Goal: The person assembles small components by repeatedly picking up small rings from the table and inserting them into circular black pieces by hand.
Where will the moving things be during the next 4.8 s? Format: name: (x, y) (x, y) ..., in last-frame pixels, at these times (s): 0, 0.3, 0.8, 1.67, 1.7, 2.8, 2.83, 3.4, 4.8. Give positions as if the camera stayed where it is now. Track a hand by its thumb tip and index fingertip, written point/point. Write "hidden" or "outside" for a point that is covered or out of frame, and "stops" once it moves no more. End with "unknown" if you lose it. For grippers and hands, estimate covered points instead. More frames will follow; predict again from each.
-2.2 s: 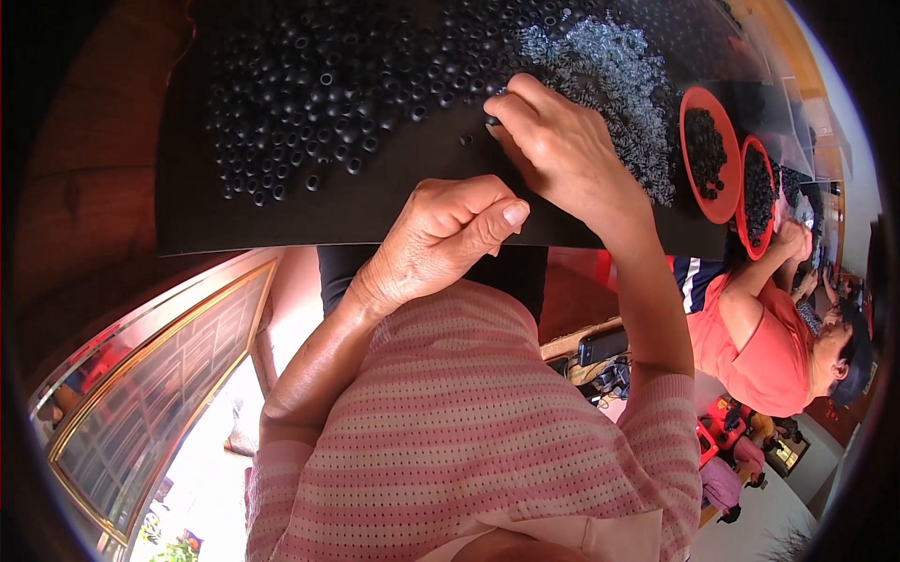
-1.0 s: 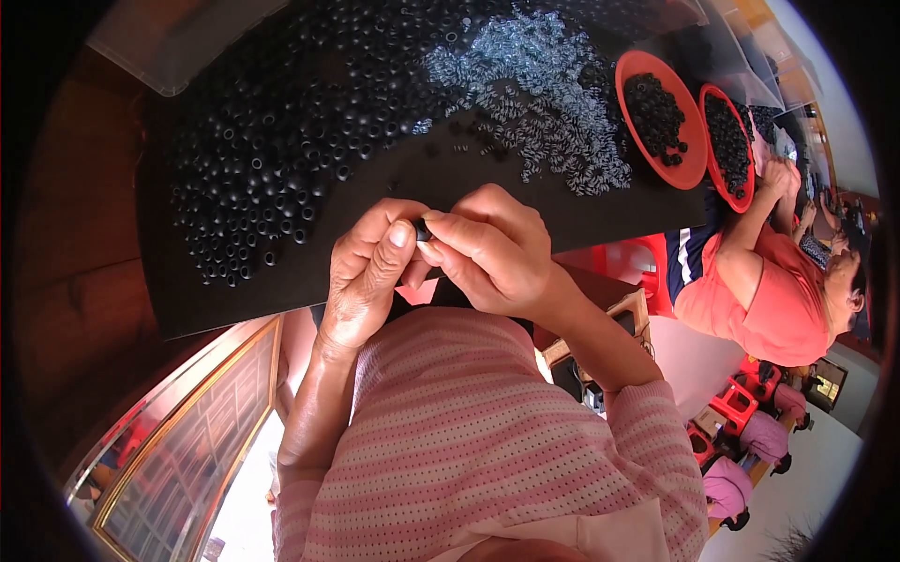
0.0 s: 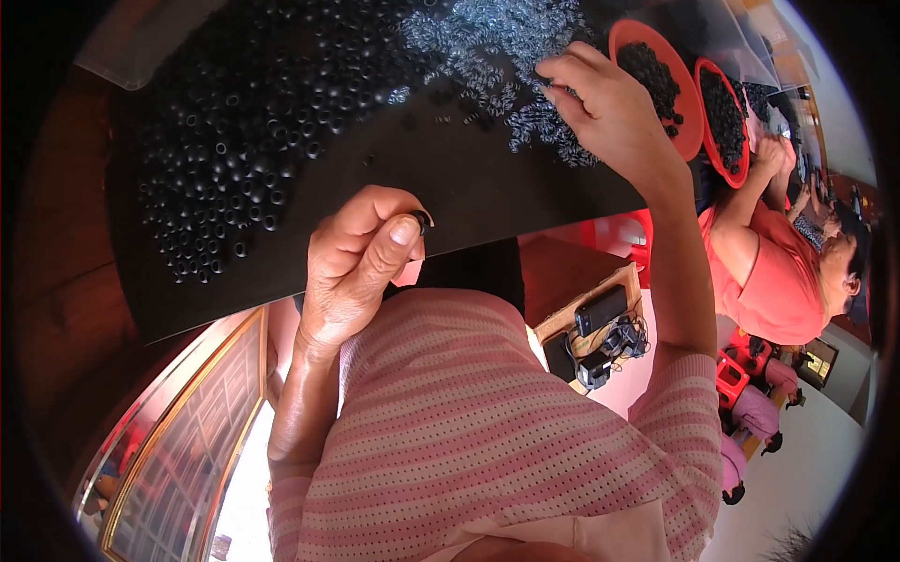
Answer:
round black plastic shell: (419, 221) (419, 222) (419, 221) (416, 220) (417, 220) (383, 203) (382, 201) (385, 200) (420, 252)
small metal coil spring: hidden hidden hidden (534, 104) (534, 105) (385, 180) (386, 179) hidden hidden
left hand: (412, 217)/(422, 220) (414, 220)/(421, 219) (414, 218)/(423, 218) (408, 215)/(421, 216) (407, 215)/(420, 215) (351, 193)/(392, 194) (350, 192)/(392, 194) (352, 188)/(392, 193) (401, 245)/(429, 242)
right hand: (554, 88)/(550, 78) (549, 98)/(551, 95) (556, 105)/(555, 99) (550, 106)/(552, 104) (547, 105)/(550, 104) (396, 191)/(385, 184) (398, 188)/(385, 183) (391, 185)/(384, 177) (431, 248)/(409, 215)

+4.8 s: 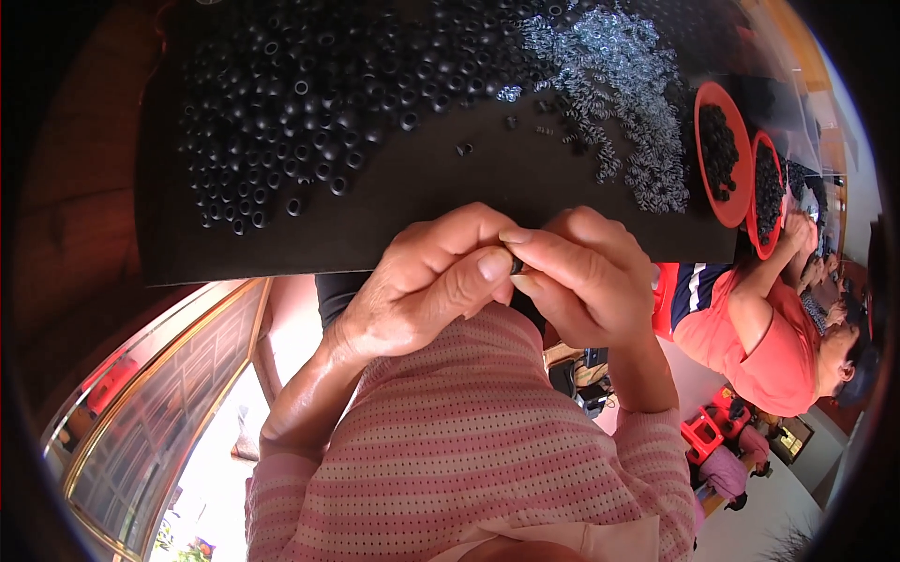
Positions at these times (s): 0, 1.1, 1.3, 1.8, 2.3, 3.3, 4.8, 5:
round black plastic shell: (512, 261) (492, 214) (508, 199) (503, 207) (512, 225) (512, 230) (527, 248) (524, 248)
small black plunger with spring: hidden hidden hidden (534, 210) (525, 225) (527, 232) (538, 254) (533, 258)
left hand: (501, 251)/(518, 253) (473, 197)/(492, 218) (494, 184)/(511, 203) (488, 185)/(507, 208) (499, 195)/(518, 227) (497, 197)/(522, 236) (523, 231)/(528, 250) (519, 233)/(525, 254)
right hand: (519, 259)/(515, 222) (516, 186)/(529, 179) (540, 191)/(545, 184) (549, 221)/(548, 200) (546, 226)/(541, 221) (535, 240)/(538, 226) (537, 262)/(549, 251) (531, 265)/(546, 252)

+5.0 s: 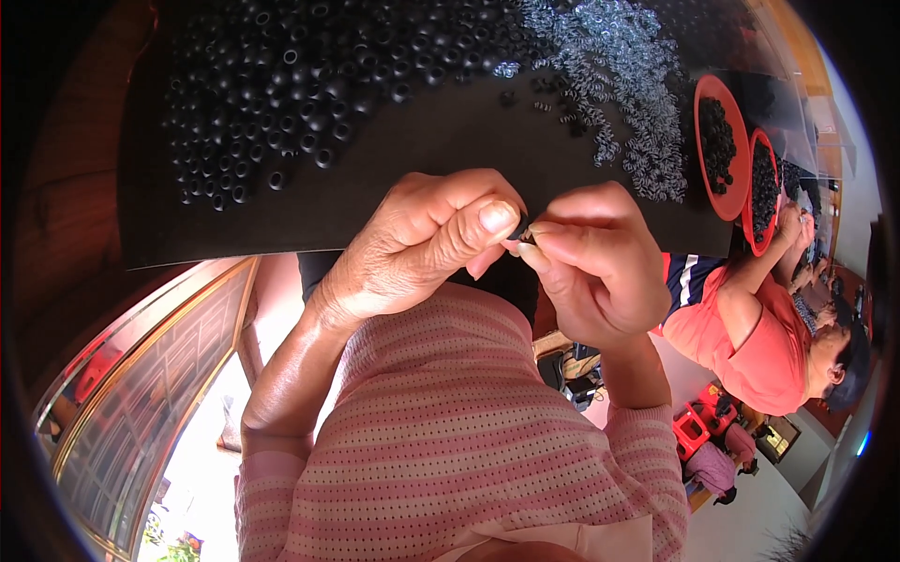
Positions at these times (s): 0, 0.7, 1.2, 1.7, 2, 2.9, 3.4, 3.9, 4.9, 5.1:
round black plastic shell: (517, 226) (511, 245) (502, 236) (509, 215) (510, 208) (515, 198) (507, 237) (505, 248) (516, 238) (523, 233)
small black plunger with spring: (527, 236) (510, 257) (502, 247) (514, 223) (515, 216) (522, 206) (512, 250) (510, 259) hidden hidden
left hand: (513, 207)/(518, 234) (509, 223)/(503, 251) (506, 202)/(502, 229) (499, 188)/(499, 213) (505, 189)/(507, 204) (511, 179)/(506, 200) (510, 208)/(501, 235) (508, 225)/(501, 243) (519, 215)/(489, 248) (530, 210)/(496, 244)
right hand: (524, 244)/(541, 229) (497, 260)/(503, 222) (494, 243)/(506, 203) (502, 227)/(525, 211) (505, 220)/(525, 205) (517, 209)/(525, 221) (480, 274)/(522, 242) (486, 277)/(514, 191) (478, 253)/(517, 223) (491, 244)/(531, 214)

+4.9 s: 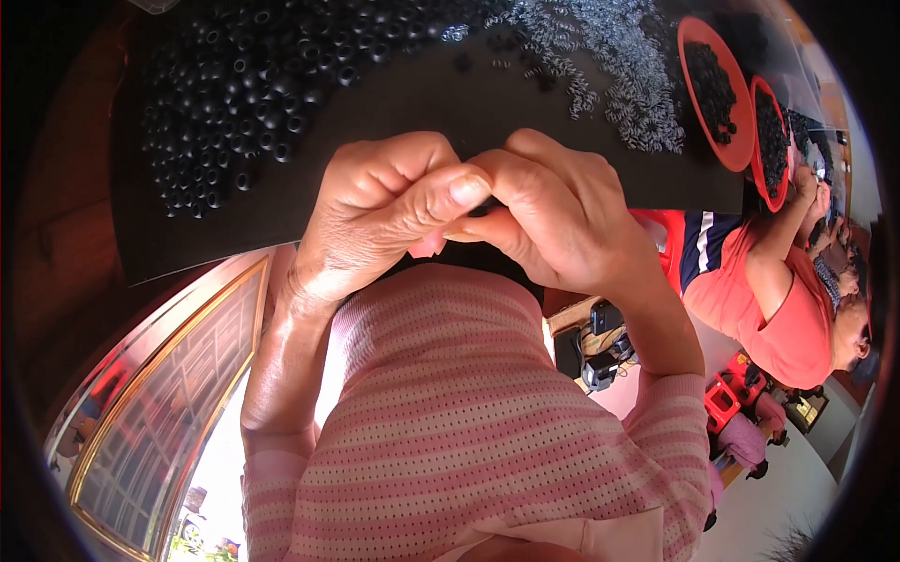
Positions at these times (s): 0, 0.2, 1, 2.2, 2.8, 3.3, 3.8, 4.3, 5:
round black plastic shell: hidden hidden hidden hidden (455, 44) (443, 49) (449, 123) (441, 136) (325, 153)
left hand: (476, 174)/(457, 217) (492, 168)/(466, 212) (470, 143)/(453, 205) (505, 193)/(476, 222) (513, 203)/(483, 216) (503, 191)/(484, 205) (428, 133)/(464, 137) (436, 154)/(452, 111) (325, 176)/(336, 132)
right hand: (451, 226)/(484, 186) (464, 214)/(502, 175) (457, 212)/(508, 188) (525, 62)/(519, 43) (473, 56)/(458, 26) (467, 63)/(453, 37) (476, 133)/(447, 94) (485, 161)/(450, 109) (531, 104)/(533, 91)

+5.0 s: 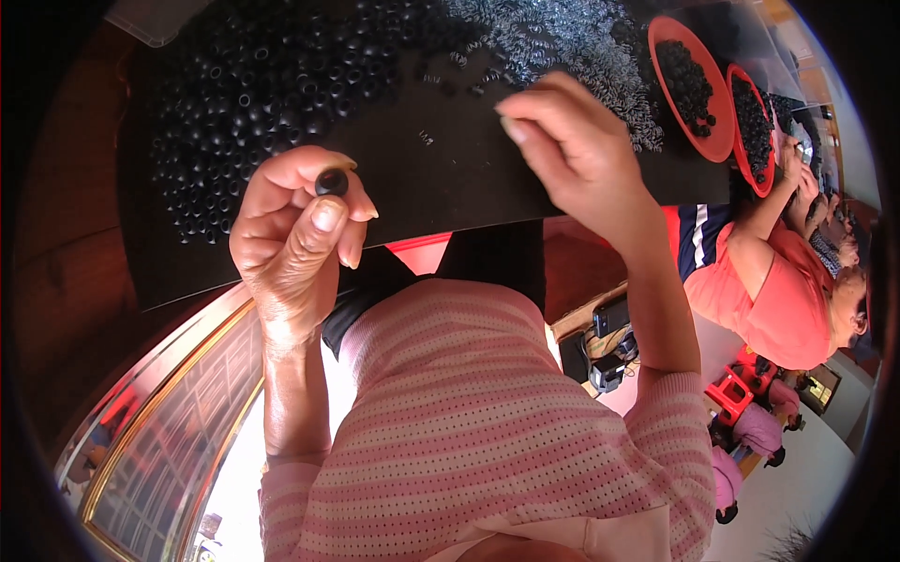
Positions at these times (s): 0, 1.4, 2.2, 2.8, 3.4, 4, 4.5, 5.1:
round black plastic shell: (332, 183) (443, 199) (441, 163) (442, 152) (469, 164) (468, 173) (474, 186) (483, 186)
small black plunger with spring: hidden hidden (468, 93) (465, 138) (493, 160) (485, 175) (479, 194) hidden
left hand: (334, 203)/(340, 164) (429, 188)/(447, 175) (436, 160)/(451, 165) (421, 136)/(454, 148) (444, 143)/(479, 160) (444, 145)/(479, 174) (448, 154)/(461, 202) (462, 152)/(461, 214)
right hand: (511, 125)/(511, 113) (473, 211)/(440, 165) (489, 105)/(487, 84) (481, 141)/(475, 116) (502, 171)/(505, 142) (491, 185)/(501, 157) (481, 209)/(469, 152) (486, 200)/(516, 177)

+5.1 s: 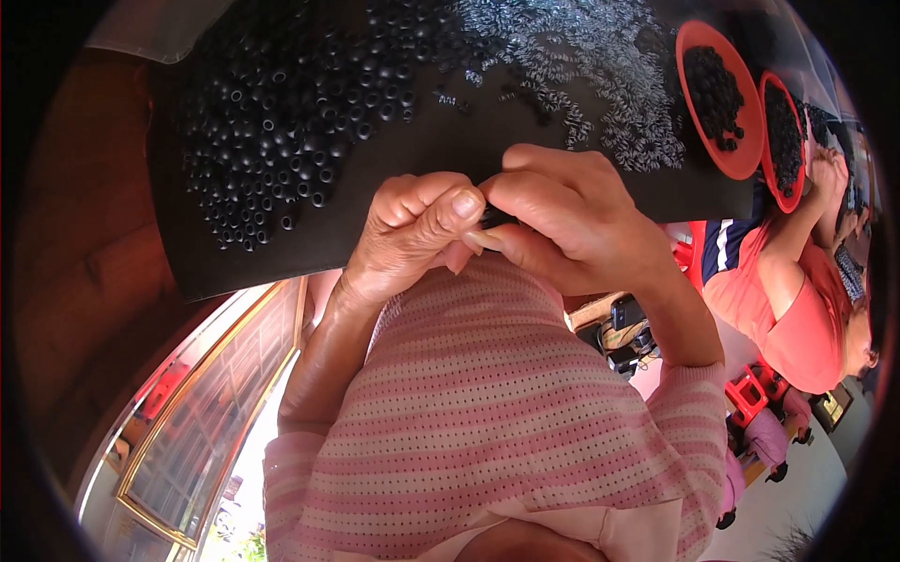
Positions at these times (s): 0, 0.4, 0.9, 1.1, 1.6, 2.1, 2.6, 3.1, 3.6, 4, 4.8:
round black plastic shell: hidden hidden hidden hidden hidden hidden (418, 101) (470, 142) (459, 178) (459, 177) (470, 196)
left hand: (470, 190)/(471, 239) (477, 194)/(470, 240) (501, 208)/(489, 249) (513, 213)/(494, 246) (505, 211)/(495, 243) (507, 214)/(498, 242) (509, 218)/(496, 241) (456, 173)/(488, 185) (418, 160)/(465, 190) (428, 160)/(466, 198) (461, 198)/(483, 189)
right hand: (494, 228)/(521, 211) (494, 226)/(521, 217) (720, 99)/(727, 87) (614, 103)/(611, 86) (539, 101)/(523, 79) (465, 103)/(464, 88) (435, 106)/(419, 85) (479, 153)/(462, 126) (474, 189)/(451, 151) (470, 186)/(448, 150) (483, 99)/(482, 94)

